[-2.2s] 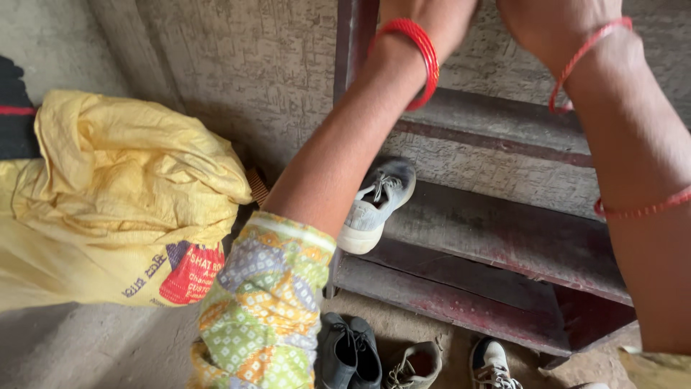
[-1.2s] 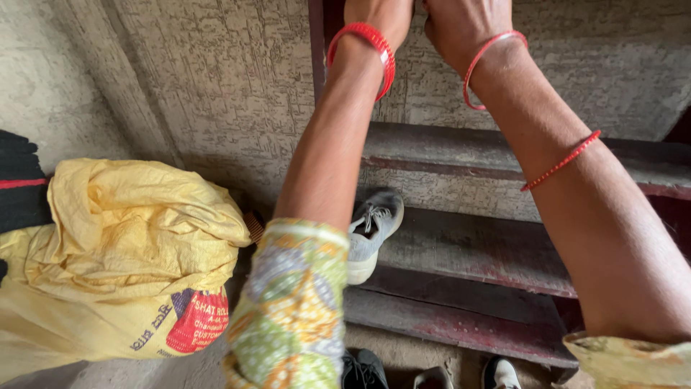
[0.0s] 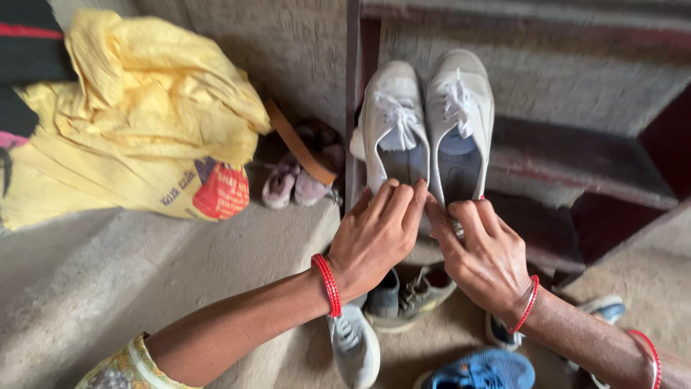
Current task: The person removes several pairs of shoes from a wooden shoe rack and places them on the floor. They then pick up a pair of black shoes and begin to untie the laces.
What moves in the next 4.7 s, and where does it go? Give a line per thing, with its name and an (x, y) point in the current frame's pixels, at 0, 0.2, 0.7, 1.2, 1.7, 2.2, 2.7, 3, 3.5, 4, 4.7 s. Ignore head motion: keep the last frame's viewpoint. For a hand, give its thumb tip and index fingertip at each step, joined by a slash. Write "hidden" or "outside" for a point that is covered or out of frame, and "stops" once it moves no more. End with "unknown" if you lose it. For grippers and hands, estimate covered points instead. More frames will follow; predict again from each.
white canvas shoe: (395, 130) (393, 180) (406, 265) (416, 284) (417, 285) (419, 293) stops
white canvas shoe: (460, 128) (449, 175) (452, 265) (455, 288) (459, 289) (455, 303) stops
light grey sneaker: (389, 124) (389, 124) (389, 124) (389, 124) (389, 124) (389, 124) (389, 124) (389, 124) (422, 117) (499, 170) (547, 330)
left hand: (398, 221)/(415, 180) (394, 257)/(410, 218) (405, 327)/(417, 297) (409, 327)/(422, 306) (433, 335)/(439, 308) (442, 330)/(444, 294) (417, 261)/(416, 225) (386, 166)/(395, 124) (393, 142)/(398, 134) (472, 221)/(476, 211) (529, 384)/(537, 372)
right hand: (445, 235)/(430, 196) (439, 275)/(425, 238) (439, 350)/(433, 321) (445, 342)/(437, 320) (441, 354)/(440, 340) (449, 345)/(453, 306) (421, 277)/(424, 227) (407, 173)/(413, 125) (406, 159)/(408, 133) (496, 239)/(494, 205) outside/(554, 373)

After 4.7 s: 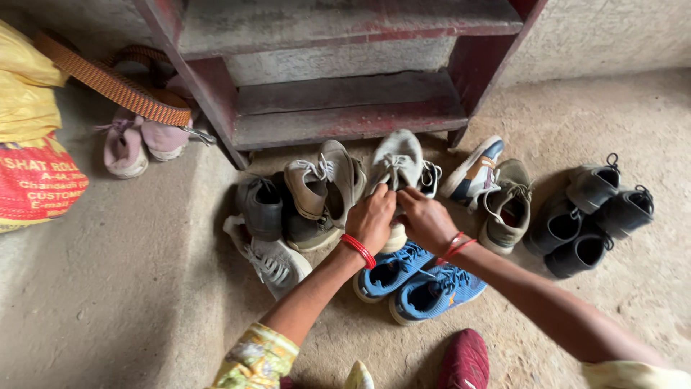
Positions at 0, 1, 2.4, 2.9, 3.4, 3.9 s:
white canvas shoe: (306, 188) (306, 188) (306, 188) (306, 188) (306, 196) (312, 210)
white canvas shoe: (338, 182) (338, 182) (338, 182) (338, 182) (339, 186) (344, 202)
light grey sneaker: (394, 173) (385, 190) stops
blue sneaker: (393, 270) (393, 270) (413, 241) (408, 257) (408, 266) (408, 266)
blue sneaker: (437, 292) (437, 292) (453, 258) (456, 266) stops
left hand: (386, 214)/(388, 203) (391, 236)/(389, 215) (407, 259)/(405, 255) (401, 264)/(394, 250) (322, 218)/(321, 200) (327, 243)/(334, 214)
right hand: (399, 218)/(398, 198) (419, 250)/(420, 228) (454, 263)/(445, 255) (393, 218)/(391, 206) (345, 239)/(343, 226) (346, 247)/(351, 235)

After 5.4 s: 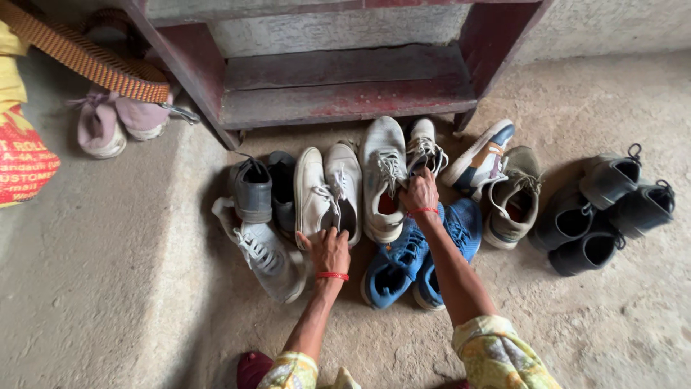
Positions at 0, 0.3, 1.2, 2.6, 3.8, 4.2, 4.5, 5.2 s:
white canvas shoe: (311, 194) (311, 194) (311, 194) (318, 199) (447, 158) (547, 138) (611, 110) (499, 152)
white canvas shoe: (343, 192) (342, 185) (506, 152) (499, 156) (499, 156) hidden hidden hidden
light grey sneaker: (384, 176) (392, 167) (549, 180) (558, 200) stops
light grey sneaker: (265, 255) (265, 255) (265, 255) (275, 248) (391, 188) (492, 161) (545, 136) (538, 140)
white and navy sneaker: (424, 151) (434, 145) (620, 158) (587, 154) stops
left hand: (342, 243)/(346, 233) (355, 232)/(356, 231) (505, 184)/(510, 185) (272, 223)/(253, 207) (411, 188)/(412, 183) (517, 146)/(513, 142) (569, 108)/(578, 99) (473, 177)/(468, 161)
right hand: (402, 189)/(410, 183) (417, 186)/(421, 181) (569, 185)/(580, 185) (326, 215)/(341, 195) (451, 179)/(449, 170) (550, 157)/(548, 146) (599, 128)/(615, 113) (505, 155)/(520, 136)

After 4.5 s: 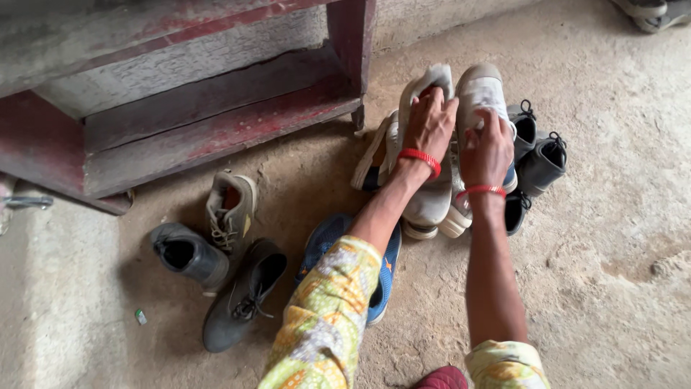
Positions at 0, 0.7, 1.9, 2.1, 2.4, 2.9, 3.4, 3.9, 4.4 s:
white canvas shoe: (482, 108) (398, 165) (392, 165) stops
blue sneaker: (322, 246) (322, 246) (322, 246) (322, 246) (322, 246) (330, 293) (374, 250) (597, 224) (539, 237)
blue sneaker: (381, 276) (381, 276) (381, 276) (381, 276) (381, 276) (372, 256) (436, 176) (677, 226) (594, 249)
olive green sneaker: (230, 214) (230, 214) (239, 204) (278, 196) (296, 201) (298, 209) (315, 162) (524, 209) (477, 234)
left hand: (443, 113)/(449, 102) (375, 197)/(368, 181) (243, 215)/(240, 210) (268, 214)/(268, 209) (279, 212)/(287, 204) (295, 216)/(306, 205) (322, 191)/(338, 162) (553, 229)/(577, 215) (499, 248)/(505, 242)
right hand: (470, 131)/(479, 114) (395, 172)/(403, 150) (284, 267)/(285, 260) (278, 255)/(282, 247) (330, 268)/(355, 258) (347, 287)/(338, 265) (413, 247)/(388, 209) (618, 256)/(632, 219) (544, 259)/(558, 241)

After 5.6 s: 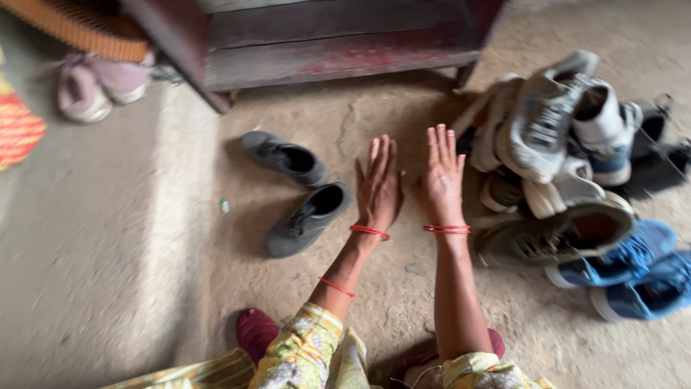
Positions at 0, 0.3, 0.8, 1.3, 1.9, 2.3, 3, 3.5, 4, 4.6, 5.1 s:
black lace-up shoe: (284, 158) (284, 158) (282, 164) (311, 137) (316, 151) (317, 161) (302, 161) stops
black lace-up shoe: (308, 219) (308, 219) (290, 233) (275, 175) (270, 169) (264, 170) (251, 180) stops
left hand: (400, 170)/(391, 140) (332, 190)/(319, 165) (343, 227)/(345, 220) (299, 198)/(297, 200) (306, 195)/(309, 196) (287, 202)/(290, 202) (317, 157)/(307, 144) (306, 131)/(307, 122) (315, 156)/(313, 141) (322, 144)/(318, 143) (295, 141)/(279, 137)
right hand: (417, 173)/(432, 129) (339, 185)/(332, 146) (319, 189)/(315, 172) (336, 174)/(339, 166) (333, 190)/(337, 182) (334, 201)/(333, 194) (333, 155)/(325, 142) (317, 146)/(315, 135) (317, 142)/(318, 137) (328, 160)/(323, 150) (360, 131)/(368, 125)

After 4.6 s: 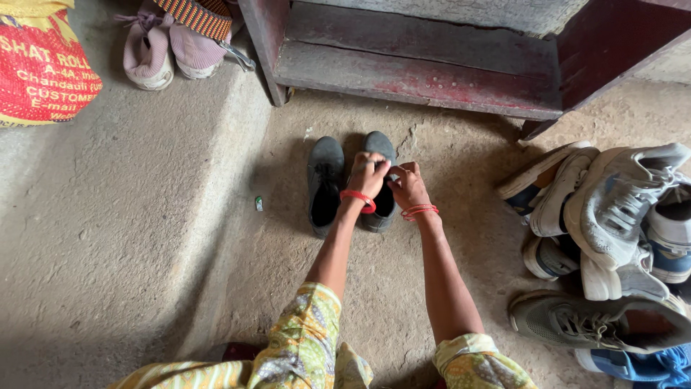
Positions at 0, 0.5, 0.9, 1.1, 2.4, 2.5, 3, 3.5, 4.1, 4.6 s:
black lace-up shoe: (378, 182) (378, 182) (378, 182) (382, 174) (433, 89) (440, 85) (466, 61) (446, 24) outside outside
left hand: (388, 163)/(382, 159) (361, 153)/(345, 145) (363, 159)/(339, 138) (382, 179)/(381, 168) (392, 114)/(406, 111) (393, 111)/(408, 108) (406, 87)/(421, 104) (397, 38)/(401, 61) outside/(394, 25) outside/(372, 19)
right hand: (390, 181)/(387, 169) (433, 159)/(441, 154) (401, 170)/(403, 157) (390, 171)/(389, 164) (432, 128)/(437, 122) (435, 127)/(441, 121) (468, 111)/(474, 128) (509, 163)/(483, 153) (506, 128)/(455, 106) (541, 98)/(506, 109)

